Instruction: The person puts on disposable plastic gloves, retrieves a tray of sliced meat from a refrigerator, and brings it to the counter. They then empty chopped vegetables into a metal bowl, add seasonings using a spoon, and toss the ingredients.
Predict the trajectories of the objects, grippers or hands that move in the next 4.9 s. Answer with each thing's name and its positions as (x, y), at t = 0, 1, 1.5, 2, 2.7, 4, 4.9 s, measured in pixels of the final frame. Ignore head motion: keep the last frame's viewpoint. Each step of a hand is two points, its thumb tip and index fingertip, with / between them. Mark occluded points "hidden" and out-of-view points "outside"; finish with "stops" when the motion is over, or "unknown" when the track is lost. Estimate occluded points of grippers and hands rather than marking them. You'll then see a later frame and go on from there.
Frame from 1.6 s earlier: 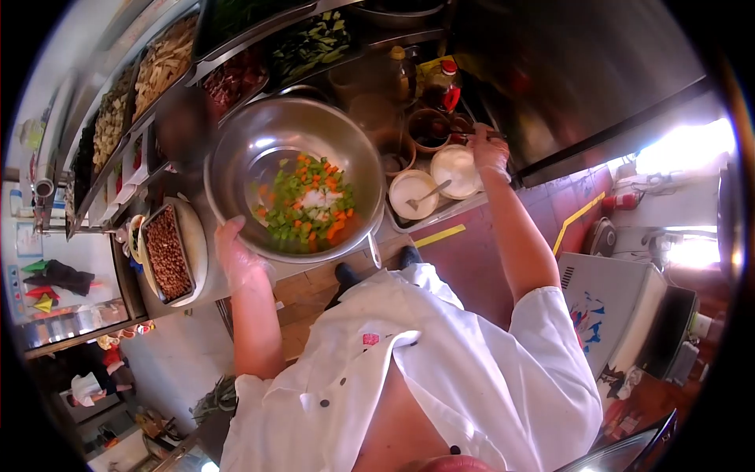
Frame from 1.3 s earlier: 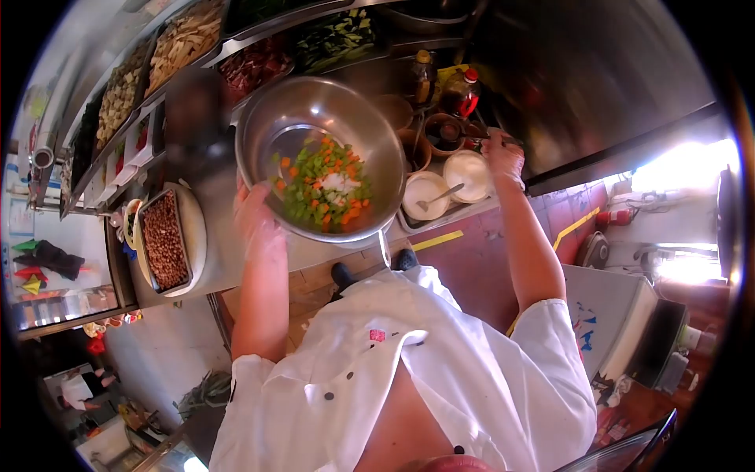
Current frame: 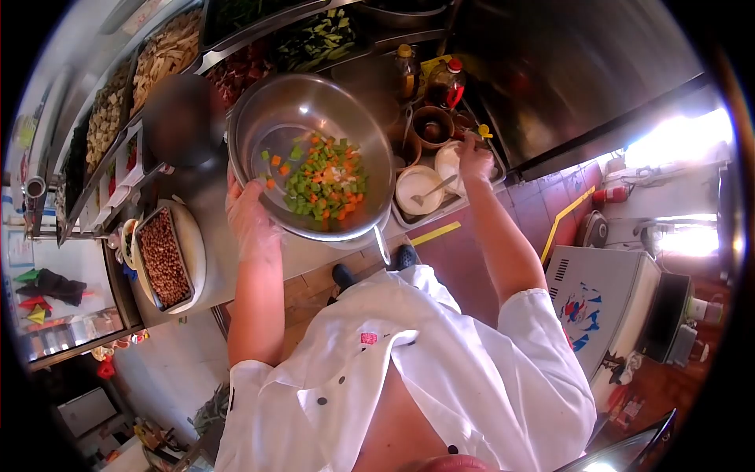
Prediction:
large steel mixing bowl with chopped vegetables: (311, 157) (306, 161) (310, 162) (270, 200) (243, 242) (251, 290) (239, 283)
small metal seasoning ladle: (448, 137) (452, 133) (384, 175) (449, 137) hidden hidden hidden
left hand: (264, 183)/(247, 151) (262, 183)/(248, 153) (264, 184)/(250, 156) (217, 256)/(218, 243) (246, 297)/(260, 296) (253, 329)/(262, 318) (242, 322)/(252, 311)
right hand: (466, 136)/(463, 142) (472, 129)/(468, 133) (426, 188)/(419, 184) (460, 140)/(462, 136) (400, 261)/(405, 252) (431, 295)/(429, 295) (426, 299)/(428, 296)

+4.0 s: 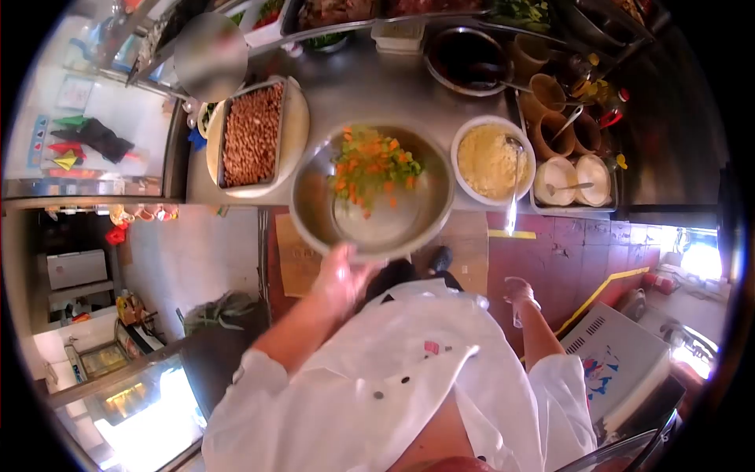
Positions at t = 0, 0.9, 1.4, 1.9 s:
large steel mixing bowl with chopped vegetables: (372, 192) (358, 180) (340, 129) (317, 170)
left hand: (355, 236)/(365, 229) (343, 224)/(355, 218) (313, 187)/(324, 190) (292, 207)/(303, 200)
right hand: (504, 282)/(501, 281) (493, 285)/(494, 283) (451, 288)/(451, 284) (449, 285)/(449, 281)

